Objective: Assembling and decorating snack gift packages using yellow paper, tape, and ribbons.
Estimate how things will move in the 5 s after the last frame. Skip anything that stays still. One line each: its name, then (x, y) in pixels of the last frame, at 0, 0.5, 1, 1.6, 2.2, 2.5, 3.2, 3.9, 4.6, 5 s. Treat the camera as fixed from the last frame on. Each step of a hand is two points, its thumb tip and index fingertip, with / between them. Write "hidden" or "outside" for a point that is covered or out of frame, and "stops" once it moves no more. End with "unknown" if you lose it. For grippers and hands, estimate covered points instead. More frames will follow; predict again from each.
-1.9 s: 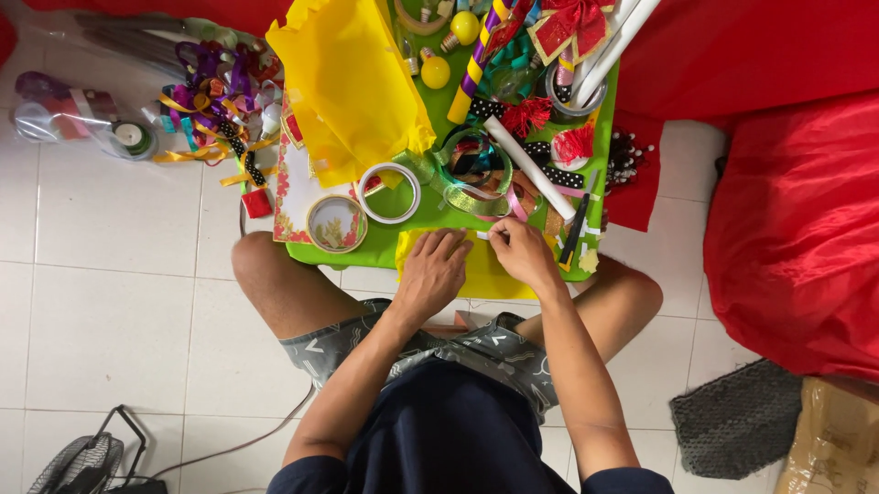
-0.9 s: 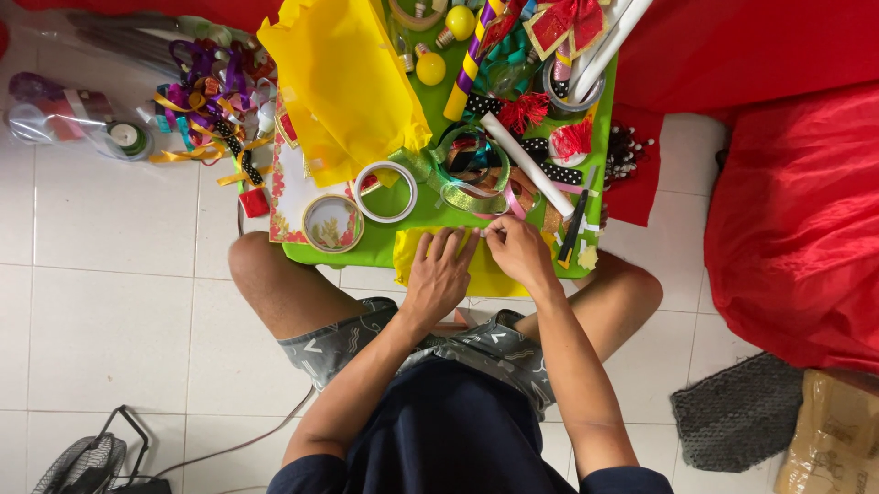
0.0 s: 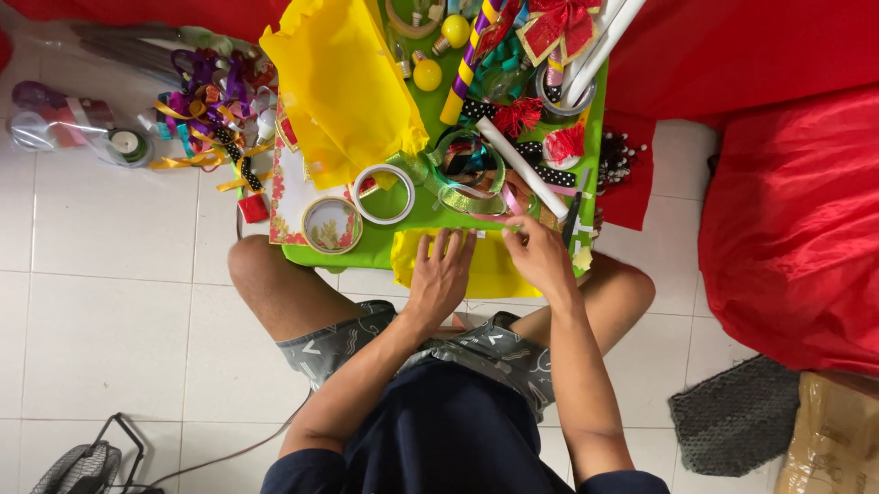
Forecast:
small yellow paper sheet: (478, 265) (478, 265) (478, 265) (478, 265) (478, 265) (478, 265) (467, 268) (485, 305) (504, 368) (505, 371)
left hand: (456, 264)/(474, 233) (456, 267)/(472, 228) (456, 263)/(470, 224) (455, 267)/(469, 225) (465, 261)/(466, 232) (468, 261)/(466, 228) (459, 258)/(451, 234) (481, 299)/(483, 288) (493, 331)/(497, 319) (496, 333)/(495, 318)
right hand: (505, 234)/(504, 225) (476, 271)/(472, 236) (476, 268)/(483, 230) (479, 264)/(488, 227) (480, 261)/(483, 224) (478, 262)/(484, 228) (478, 244)/(482, 234) (487, 294)/(491, 284) (500, 340)/(494, 333) (509, 333)/(500, 336)

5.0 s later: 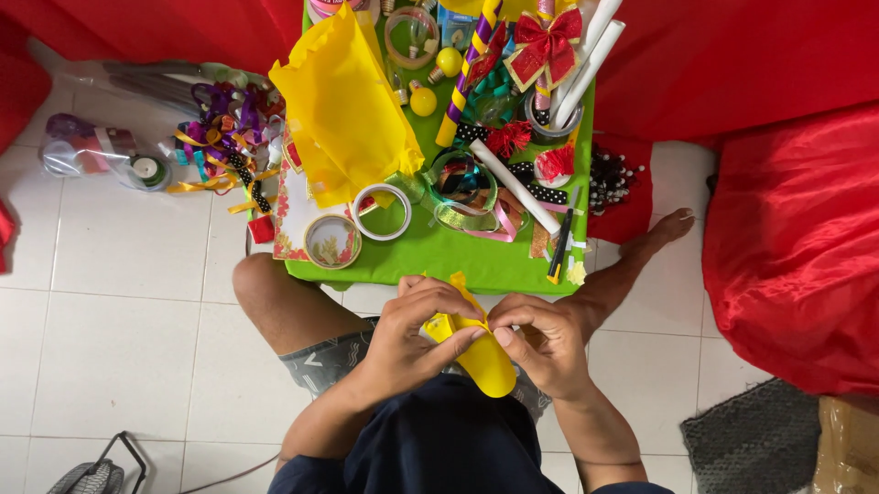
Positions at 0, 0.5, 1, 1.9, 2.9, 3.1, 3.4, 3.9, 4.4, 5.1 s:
small yellow paper sheet: (479, 346) (476, 345) (468, 337) (484, 275) (462, 295) (458, 288) stops
small white piece of tape: hidden hidden hidden (484, 306) (487, 324) hidden hidden hidden hidden hidden
right hand: (497, 331)/(489, 335) (497, 331)/(494, 316) (497, 332)/(492, 327) (489, 325)/(481, 304) (489, 334)/(487, 320) (493, 333)/(488, 322) (494, 338)/(491, 322) (498, 332)/(498, 320) stops

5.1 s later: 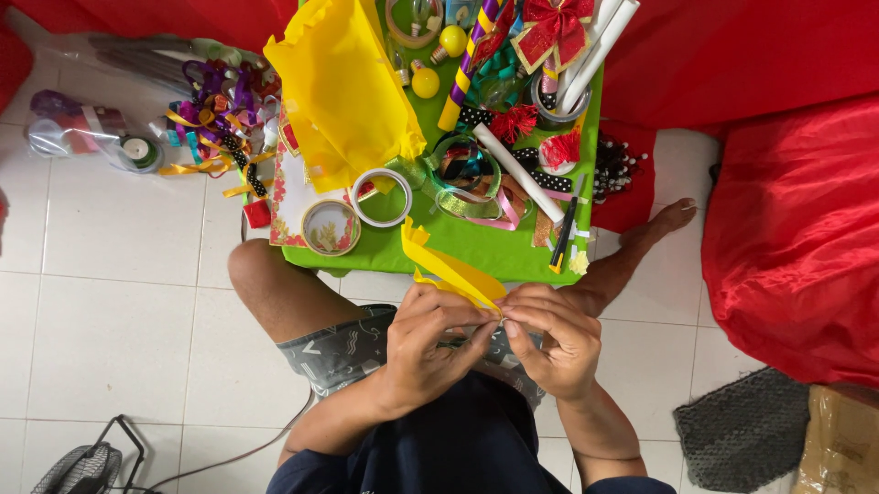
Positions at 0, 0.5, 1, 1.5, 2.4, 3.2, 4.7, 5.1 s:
small yellow paper sheet: (457, 274) (454, 275) (489, 275) (486, 278) (466, 297) (444, 341) (465, 264) (466, 268)
short white paper tube: (519, 172) (519, 172) (519, 172) (519, 172) (519, 172) (519, 172) (517, 167) (528, 154)
small white piece of tape: hidden hidden (504, 307) (555, 263) (588, 240) hidden hidden hidden
left hand: (492, 325)/(487, 318) (494, 325)/(486, 318) (493, 310)/(489, 309) (468, 307)/(462, 296) (440, 307)/(434, 292) (433, 313)/(433, 289) (462, 290)/(464, 253) (456, 292)/(462, 256)
right hand: (501, 324)/(503, 311) (501, 322)/(503, 312) (511, 304)/(508, 304) (567, 267)/(563, 264) (590, 247)/(586, 248) (471, 296)/(450, 280) (531, 200)/(530, 174) (539, 190)/(543, 163)

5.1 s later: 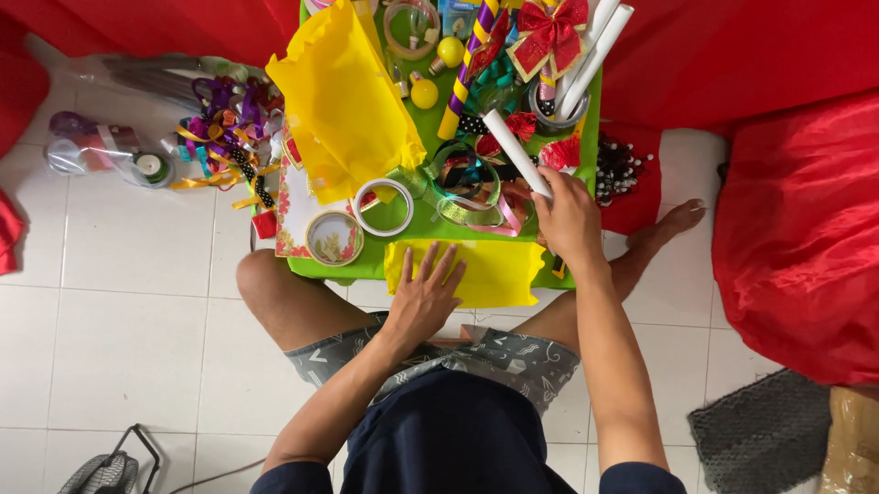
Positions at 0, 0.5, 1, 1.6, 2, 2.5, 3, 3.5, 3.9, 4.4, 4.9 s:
short white paper tube: (523, 163) (474, 261) (470, 259) (474, 258) (470, 261) (467, 261) (469, 256) (468, 262) (470, 263) (472, 258) (470, 250)
left hand: (457, 300)/(462, 264) (456, 306)/(451, 303) (427, 266)/(430, 251) (416, 273)/(416, 250) (411, 271)/(410, 254) (402, 277)/(408, 252) (446, 284)/(456, 256) (452, 300)/(456, 271) (458, 304)/(466, 267) (456, 298)/(466, 257) (464, 290)/(463, 240)
right hand: (537, 197)/(541, 171) (504, 271)/(492, 255) (499, 267)/(488, 253) (531, 276)/(551, 232) (529, 274)/(535, 238) (523, 277)/(522, 252) (492, 285)/(487, 263) (485, 291)/(486, 266) (487, 292)/(486, 265) (475, 293)/(485, 259) (480, 288)/(484, 249)

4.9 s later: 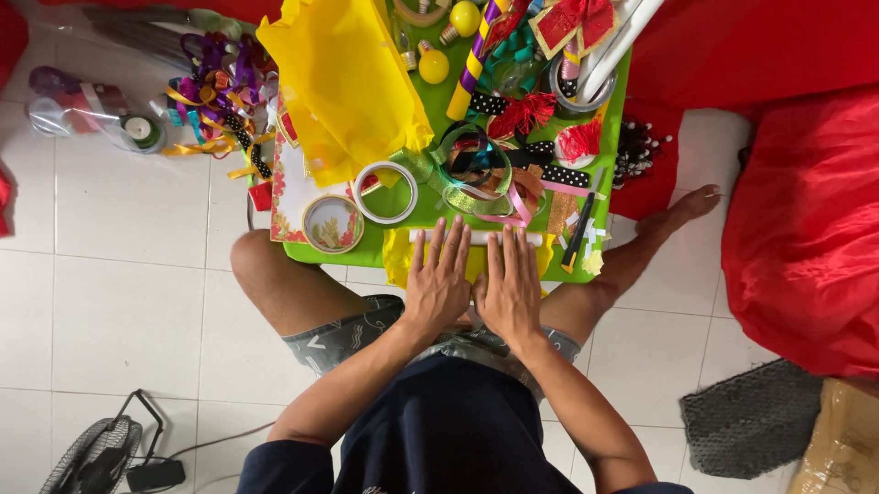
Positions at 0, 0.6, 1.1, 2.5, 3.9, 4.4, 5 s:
left hand: (466, 276)/(467, 225) (474, 267)/(468, 213) (463, 281)/(466, 226) (455, 257)/(454, 242) (427, 238)/(439, 233) (426, 231)/(437, 228) (423, 229)/(432, 227)
right hand: (483, 274)/(490, 234) (486, 265)/(493, 220) (484, 278)/(491, 233) (501, 254)/(482, 241) (524, 253)/(522, 244) (528, 245)/(529, 235) (494, 242)/(494, 219)

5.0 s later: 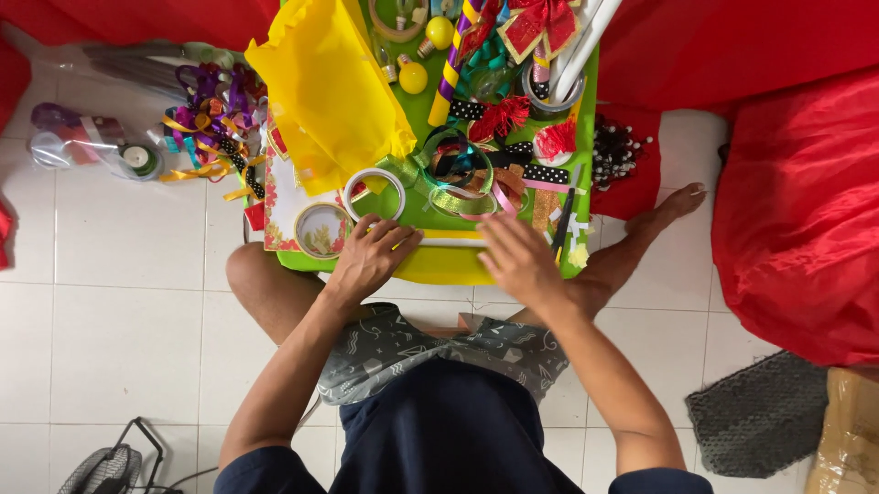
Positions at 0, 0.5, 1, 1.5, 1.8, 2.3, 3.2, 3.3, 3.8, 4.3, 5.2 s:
left hand: (408, 239)/(417, 236) (408, 236)/(414, 237) (421, 246)/(408, 239) (442, 244)/(443, 238) (438, 250)/(439, 238) (438, 248)/(444, 234) (432, 242)/(444, 239) (433, 242)/(444, 241) (438, 246)/(441, 243) (431, 243)/(432, 242) (431, 244)/(433, 232)
right hand: (479, 249)/(477, 227) (503, 248)/(492, 230) (505, 246)/(493, 233) (498, 249)/(489, 235) (494, 247)/(490, 230) (487, 253)/(482, 237) (494, 247)/(483, 240) (495, 248)/(484, 242) (490, 245)/(487, 241) (501, 246)/(498, 243) (511, 251)/(501, 238)

